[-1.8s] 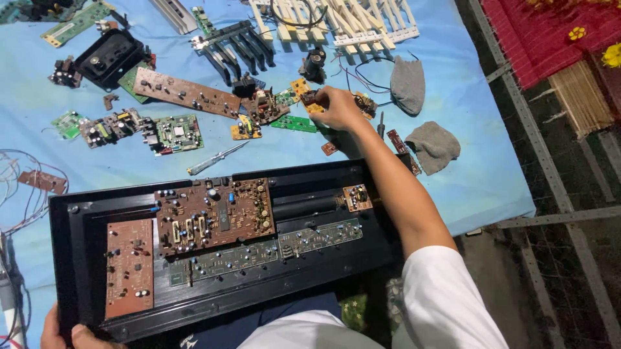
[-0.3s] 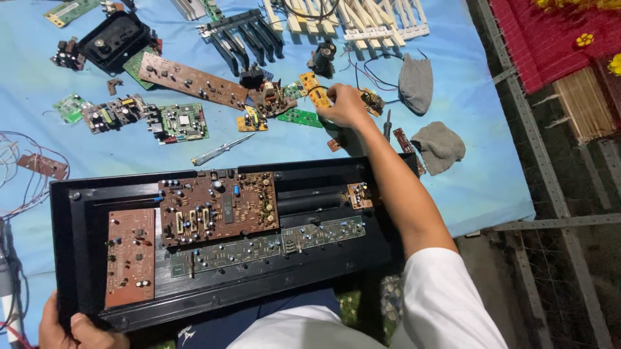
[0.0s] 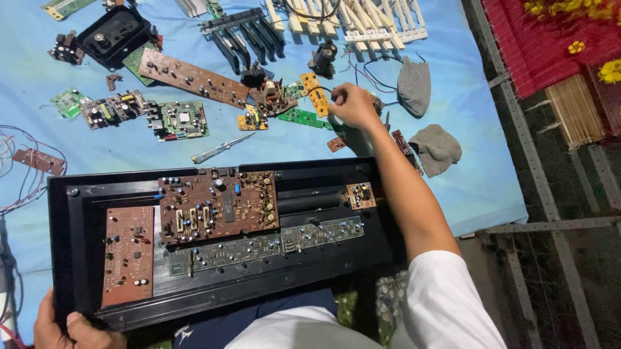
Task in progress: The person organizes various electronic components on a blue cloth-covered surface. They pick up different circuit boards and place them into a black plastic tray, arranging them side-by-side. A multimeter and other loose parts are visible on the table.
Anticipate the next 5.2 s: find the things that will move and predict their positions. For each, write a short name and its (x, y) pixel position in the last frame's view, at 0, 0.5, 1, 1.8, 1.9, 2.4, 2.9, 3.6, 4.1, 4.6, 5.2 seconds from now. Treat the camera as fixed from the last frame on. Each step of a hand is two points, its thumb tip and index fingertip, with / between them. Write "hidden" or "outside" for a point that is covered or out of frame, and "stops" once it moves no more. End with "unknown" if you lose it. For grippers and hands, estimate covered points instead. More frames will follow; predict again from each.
small board with bulky black component: (323, 60) (327, 60) (354, 80) (399, 231) (395, 229) (390, 226) (390, 225) (389, 226) (392, 225) (396, 223) (389, 222)
left hand: (78, 317)/(60, 287) (78, 320)/(61, 286) (78, 336)/(67, 294) (68, 331)/(64, 332) (66, 336)/(66, 335) (90, 318)/(80, 332) (65, 338)/(68, 338) (82, 323)/(81, 336) (74, 342)/(63, 315) (76, 334)/(61, 305) (70, 334)/(62, 311)
right hand: (332, 108)/(334, 98) (321, 69)/(332, 45) (362, 99)/(366, 76) (403, 247)/(412, 221) (397, 244)/(407, 220) (392, 239)/(401, 216) (390, 238)/(399, 214) (387, 240)/(401, 215) (393, 241)/(406, 219) (396, 240)/(411, 219) (390, 241)/(399, 220)

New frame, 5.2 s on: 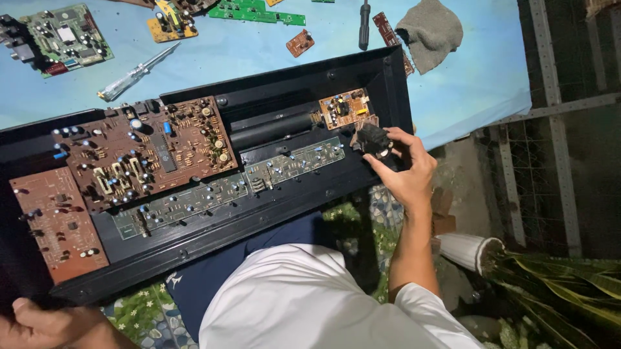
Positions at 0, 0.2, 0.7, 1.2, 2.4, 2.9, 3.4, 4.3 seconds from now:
small board with bulky black component: (372, 139) (370, 139) (372, 141) (375, 148) (406, 119) (454, 50) (454, 45) (451, 55)
left hand: (20, 302)/(2, 281) (22, 301)/(6, 281) (17, 303)/(9, 284) (20, 302)/(16, 286) (22, 309)/(5, 295) unknown
right hand: (373, 161)/(384, 135) (372, 161)/(379, 135) (372, 167)/(373, 142) (386, 160)/(383, 133) (412, 135)/(428, 105) (447, 53)/(475, 36) (447, 50)/(473, 33) (170, 17)/outside

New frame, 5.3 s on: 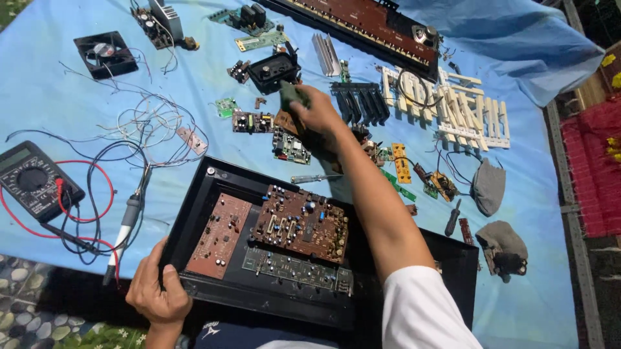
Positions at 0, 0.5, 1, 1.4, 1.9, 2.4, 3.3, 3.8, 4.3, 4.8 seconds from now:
black plastic tray: (315, 252) (317, 253) (310, 258) (304, 262) stops
small square brown circuit board with green underside: (291, 95) (335, 119) (466, 252) (459, 310) (450, 309) (444, 308) (442, 307) stops
long brown circuit board: (296, 129) (313, 143) stops
left hand: (169, 267)/(166, 240) (170, 271)/(165, 242) (180, 278)/(173, 247) (174, 287)/(173, 255) (180, 292)/(180, 259) (180, 294)/(182, 261) (182, 295)/(182, 263) (179, 295)/(181, 264) (168, 295)/(170, 269) (175, 297)/(178, 266)
right hand: (295, 104)/(296, 86) (346, 120)/(345, 107) (462, 253)/(475, 230) (454, 309)/(467, 295) (437, 320)/(454, 304) (435, 312)/(454, 322) (447, 324)/(449, 303) (451, 325)/(451, 313) stops

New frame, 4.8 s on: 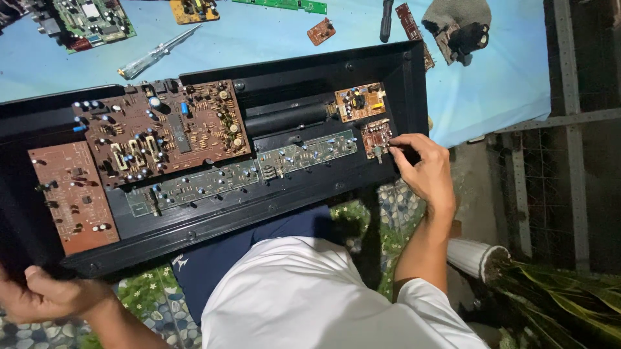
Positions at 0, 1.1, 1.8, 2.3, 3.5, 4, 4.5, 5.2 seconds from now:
black plastic tray: (212, 158) (210, 159) (212, 160) (219, 145) (204, 150) (193, 136) (203, 158) (203, 158)
rectangular power board with yellow parts: outside outside outside outside outside (28, 62) (374, 140) (360, 157)
left hand: (31, 272)/outside (27, 273)/outside (34, 270)/outside (5, 273)/outside outside outside (52, 259)/(21, 242) (129, 238)/(119, 223)
right hand: (395, 150)/(395, 139) (393, 151)/(394, 139) (394, 154)/(394, 142) (358, 98)/(357, 80) outside (75, 64)/(28, 20) (396, 149)/(395, 125) (378, 163)/(375, 142)

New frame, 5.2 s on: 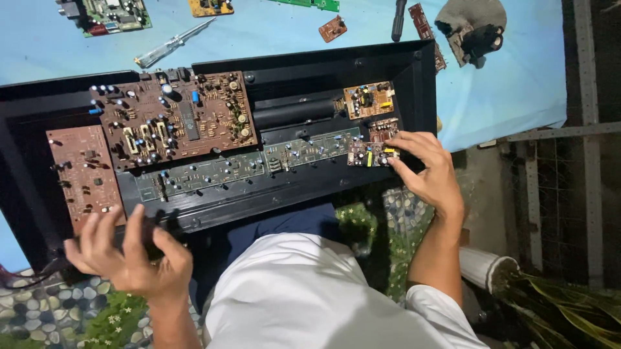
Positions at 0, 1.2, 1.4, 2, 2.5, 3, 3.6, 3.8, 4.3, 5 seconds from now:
rectangular power board with yellow parts: (374, 156) (358, 160) (356, 160) (354, 163) (351, 166) (353, 165) (342, 182) (333, 185) (321, 188) (317, 185)
left hand: (149, 224)/(142, 209) (308, 196)/(303, 175) (302, 195)/(300, 182) (298, 193)/(297, 185) (297, 194)/(296, 185) (297, 196)/(295, 188) (240, 226)/(243, 220) (103, 234)/(96, 233) (106, 222)/(80, 207) (102, 214)/(82, 211)
right hand: (391, 163)/(390, 141) (375, 162)/(374, 148) (373, 160)/(370, 146) (372, 161)/(367, 151) (368, 169)/(366, 154) (373, 167)/(369, 153) (363, 177)/(360, 163) (355, 179)/(352, 166) (342, 181)/(339, 167) (339, 178)/(336, 163)

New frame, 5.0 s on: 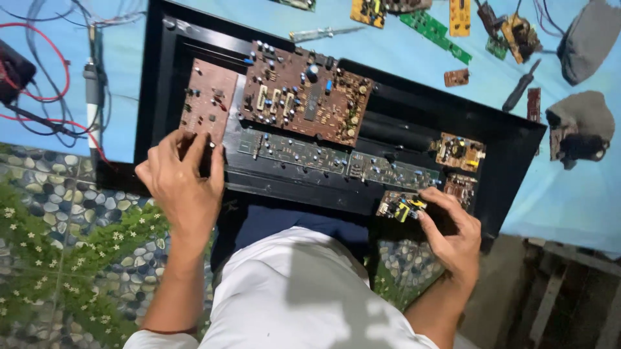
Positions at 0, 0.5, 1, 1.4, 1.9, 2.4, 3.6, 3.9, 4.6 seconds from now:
rectangular power board with yellow parts: (403, 207) (435, 143) (252, 151) (197, 168) (193, 166) (192, 164) (189, 161) (197, 160) (190, 158)
left hand: (220, 144)/(211, 135) (165, 118)/(138, 99) (187, 148)/(211, 112) (166, 164)/(216, 186) (152, 175)/(196, 181) (147, 174)/(193, 178) (145, 171)/(195, 178) (150, 169)/(201, 177) (147, 170)/(193, 166)
right hand: (417, 210)/(422, 196) (449, 160)/(459, 143) (294, 143)/(281, 119) (217, 156)/(188, 116) outside outside outside outside outside

